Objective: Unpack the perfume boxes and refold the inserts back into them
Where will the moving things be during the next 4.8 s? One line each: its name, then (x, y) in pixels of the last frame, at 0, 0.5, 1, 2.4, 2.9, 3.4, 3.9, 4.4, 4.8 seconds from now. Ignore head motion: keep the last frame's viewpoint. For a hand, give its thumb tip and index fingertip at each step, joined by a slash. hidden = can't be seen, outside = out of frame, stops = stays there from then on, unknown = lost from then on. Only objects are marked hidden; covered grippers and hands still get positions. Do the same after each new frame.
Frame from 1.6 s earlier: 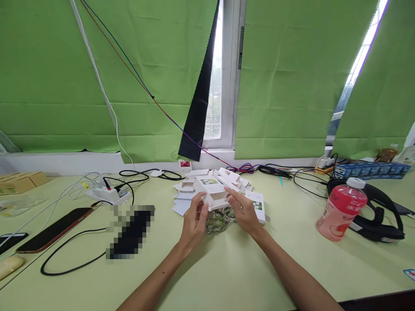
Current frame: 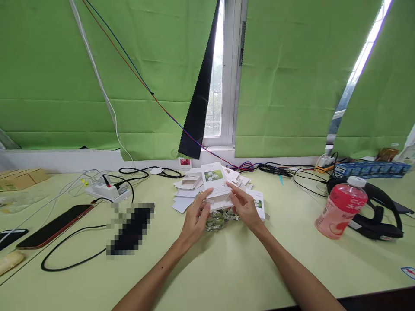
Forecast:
right hand: (230, 194)/(225, 183) (229, 195)/(225, 185) (229, 196)/(225, 185) (228, 196)/(223, 185) (223, 202)/(224, 185) stops

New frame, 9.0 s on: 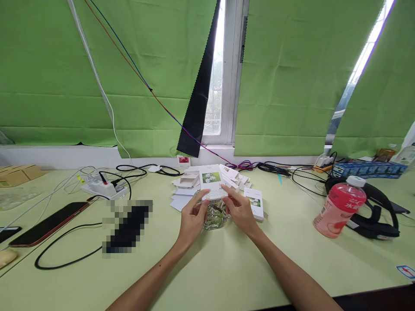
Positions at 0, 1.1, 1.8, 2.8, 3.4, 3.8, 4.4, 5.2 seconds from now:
white perfume box with green flower picture: (212, 182) (212, 183) (216, 184) (225, 191) (225, 187) (228, 188) (230, 188) (233, 191)
left hand: (209, 200)/(209, 191) (204, 198)/(206, 189) (207, 201)/(202, 187) (214, 208)/(210, 193) (215, 209)/(211, 192) (215, 209)/(213, 193) (213, 207)/(214, 196) (185, 196)/(186, 188)
right hand: (224, 197)/(220, 185) (224, 197)/(220, 186) (232, 192)/(231, 179) (236, 186)/(236, 179) (229, 193)/(233, 178) (224, 198)/(232, 181) (221, 201)/(235, 180) (223, 203)/(237, 177)

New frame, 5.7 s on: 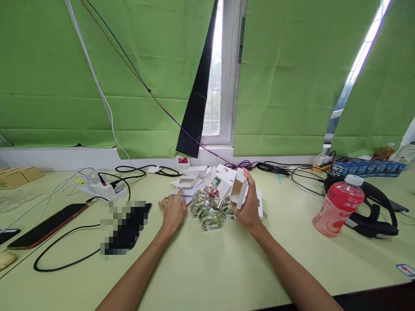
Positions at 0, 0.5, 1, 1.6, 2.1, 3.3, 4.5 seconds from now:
white folding cardboard insert: (185, 193) (185, 193) (185, 193) (184, 193) (184, 193) (177, 190) (168, 184)
left hand: (182, 200)/(181, 190) (184, 200)/(184, 189) (184, 200)/(186, 192) (184, 200)/(187, 193) (184, 200)/(186, 194) (178, 190)/(180, 190) (169, 187)/(171, 185)
right hand: (235, 198)/(245, 173) (250, 194)/(249, 170) (254, 197)/(243, 177) (252, 200)/(238, 185) (243, 188)/(235, 182) (235, 192)/(230, 190) (236, 192)/(230, 190)

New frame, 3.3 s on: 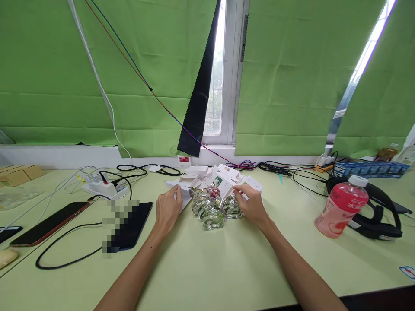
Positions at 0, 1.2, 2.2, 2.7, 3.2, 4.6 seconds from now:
white folding cardboard insert: (179, 189) (170, 183) (178, 188) (179, 189) (184, 183) (225, 195)
flat white cardboard insert: (185, 201) (178, 205) (169, 211) stops
left hand: (180, 189)/(181, 189) (171, 186)/(172, 184) (182, 194)/(187, 192) (179, 191)/(184, 189) (176, 193)/(184, 187) (217, 215)/(216, 208)
right hand: (237, 191)/(231, 189) (237, 192)/(232, 189) (237, 192)/(231, 190) (237, 192)/(231, 190) (235, 192)/(230, 189) (214, 212)/(231, 179)

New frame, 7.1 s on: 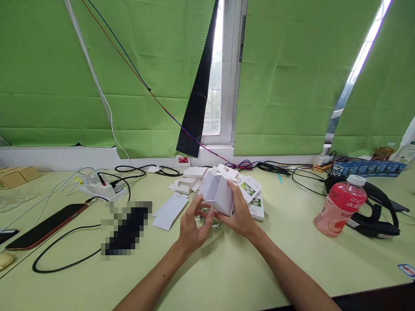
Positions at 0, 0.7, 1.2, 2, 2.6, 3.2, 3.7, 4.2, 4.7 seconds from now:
white folding cardboard insert: (217, 192) (238, 184) (232, 189) (226, 190) stops
left hand: (211, 211)/(201, 196) (225, 218)/(224, 206) (220, 212)/(215, 196) (216, 210)/(219, 193) stops
right hand: (214, 212)/(226, 180) (238, 188)/(232, 182) (234, 192)/(225, 185) (229, 198)/(219, 187) (236, 194)/(220, 189) (238, 190)/(219, 187) (237, 191)/(219, 189) (238, 191)/(220, 189) (241, 186)/(218, 186)

